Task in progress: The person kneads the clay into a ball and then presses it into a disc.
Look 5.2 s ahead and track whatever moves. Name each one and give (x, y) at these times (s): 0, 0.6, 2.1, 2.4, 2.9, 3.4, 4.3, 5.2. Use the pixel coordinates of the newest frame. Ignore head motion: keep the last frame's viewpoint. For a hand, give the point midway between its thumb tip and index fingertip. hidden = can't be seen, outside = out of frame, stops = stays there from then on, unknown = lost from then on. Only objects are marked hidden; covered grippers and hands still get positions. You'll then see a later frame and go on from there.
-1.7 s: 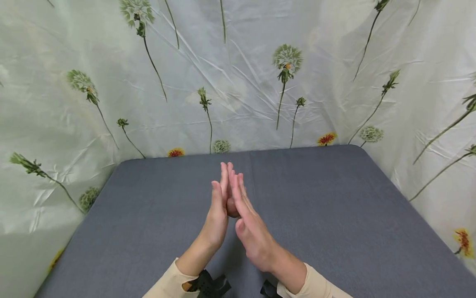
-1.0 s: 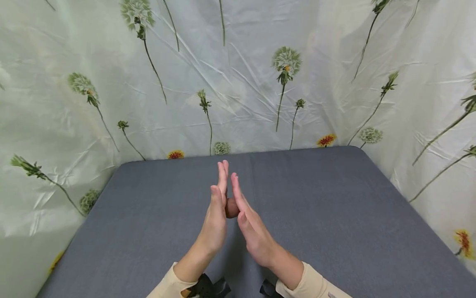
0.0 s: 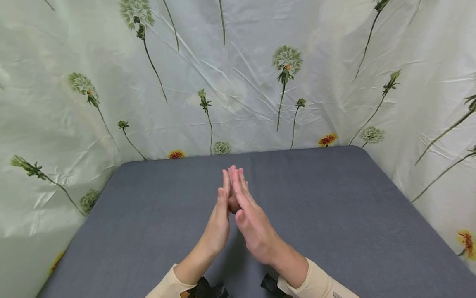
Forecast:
brown clay ball: (234, 204) (226, 210) (230, 209) (230, 210) (234, 213) (239, 211) hidden (232, 212)
left hand: (223, 177) (208, 167) (209, 169) (214, 170) (216, 180) (224, 178) (221, 181) (219, 178)
right hand: (234, 189) (227, 202) (229, 191) (226, 197) (233, 188) (234, 193) (228, 190) (230, 195)

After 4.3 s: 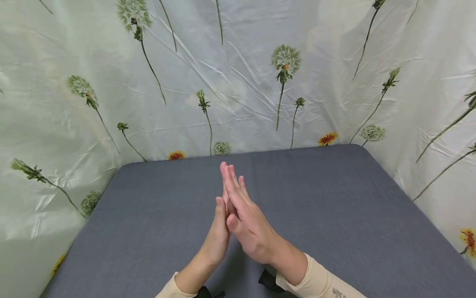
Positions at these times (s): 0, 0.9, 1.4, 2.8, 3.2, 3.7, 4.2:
brown clay ball: hidden (231, 213) (229, 213) (241, 209) (233, 211) (238, 211) (235, 214)
left hand: (219, 182) (218, 179) (210, 173) (225, 184) (214, 169) (218, 181) (220, 186)
right hand: (226, 191) (228, 197) (228, 197) (238, 174) (240, 190) (240, 180) (238, 185)

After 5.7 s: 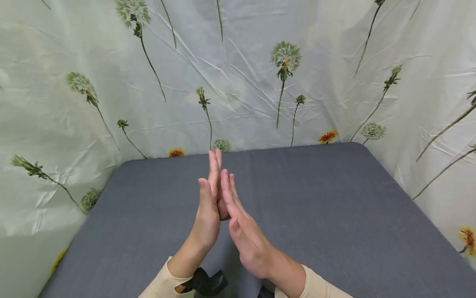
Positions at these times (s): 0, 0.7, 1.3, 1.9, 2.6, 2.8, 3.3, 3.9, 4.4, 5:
brown clay ball: (224, 212) (231, 210) (238, 209) (240, 216) (241, 216) (242, 215) (231, 217) (228, 214) (238, 210) (239, 211)
left hand: (205, 165) (211, 168) (224, 187) (225, 191) (225, 185) (226, 190) (222, 176) (211, 168) (223, 186) (225, 179)
right hand: (226, 194) (232, 194) (239, 172) (236, 177) (233, 184) (238, 176) (231, 195) (229, 200) (238, 176) (238, 178)

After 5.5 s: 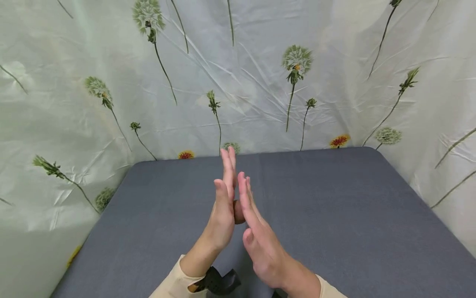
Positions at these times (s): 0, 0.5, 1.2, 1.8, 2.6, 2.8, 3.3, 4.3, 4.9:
brown clay ball: (239, 213) (249, 214) (253, 210) (239, 215) (240, 212) (245, 210) (241, 211) (247, 213) (238, 213)
left hand: (219, 162) (231, 188) (234, 185) (226, 173) (226, 172) (231, 185) (222, 167) (232, 173) (221, 168)
right hand: (242, 201) (251, 177) (255, 171) (240, 191) (245, 197) (244, 181) (245, 199) (247, 193) (241, 200)

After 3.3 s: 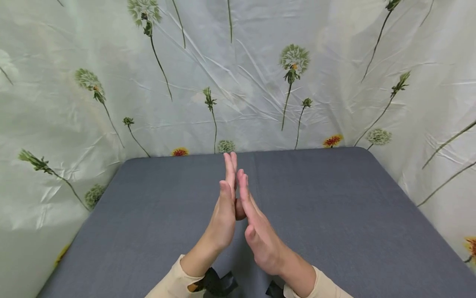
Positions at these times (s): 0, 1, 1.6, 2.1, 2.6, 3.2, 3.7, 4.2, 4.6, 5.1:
brown clay ball: (239, 209) (246, 211) (237, 211) (242, 202) (249, 200) (247, 203) (246, 199) (245, 196) (231, 198) (257, 199)
left hand: (221, 165) (230, 171) (219, 166) (226, 163) (231, 177) (229, 175) (227, 171) (226, 168) (217, 164) (244, 182)
right hand: (244, 197) (247, 191) (240, 198) (243, 181) (241, 165) (240, 172) (234, 184) (245, 171) (232, 183) (255, 165)

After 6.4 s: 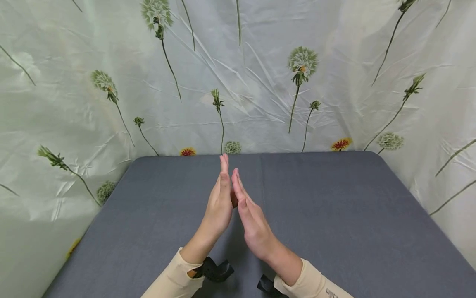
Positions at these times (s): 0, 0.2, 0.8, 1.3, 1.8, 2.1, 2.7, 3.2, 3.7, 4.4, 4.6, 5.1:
brown clay ball: (234, 199) (240, 202) (236, 202) (261, 204) (238, 205) (241, 206) (231, 207) (251, 205) (249, 205) (246, 206) (233, 206) (245, 208)
left hand: (223, 163) (232, 168) (228, 166) (249, 184) (225, 169) (233, 171) (220, 169) (238, 179) (229, 172) (236, 179) (222, 169) (238, 177)
right hand: (236, 185) (242, 181) (240, 182) (259, 170) (238, 185) (240, 182) (233, 187) (248, 174) (237, 186) (244, 177) (234, 187) (244, 178)

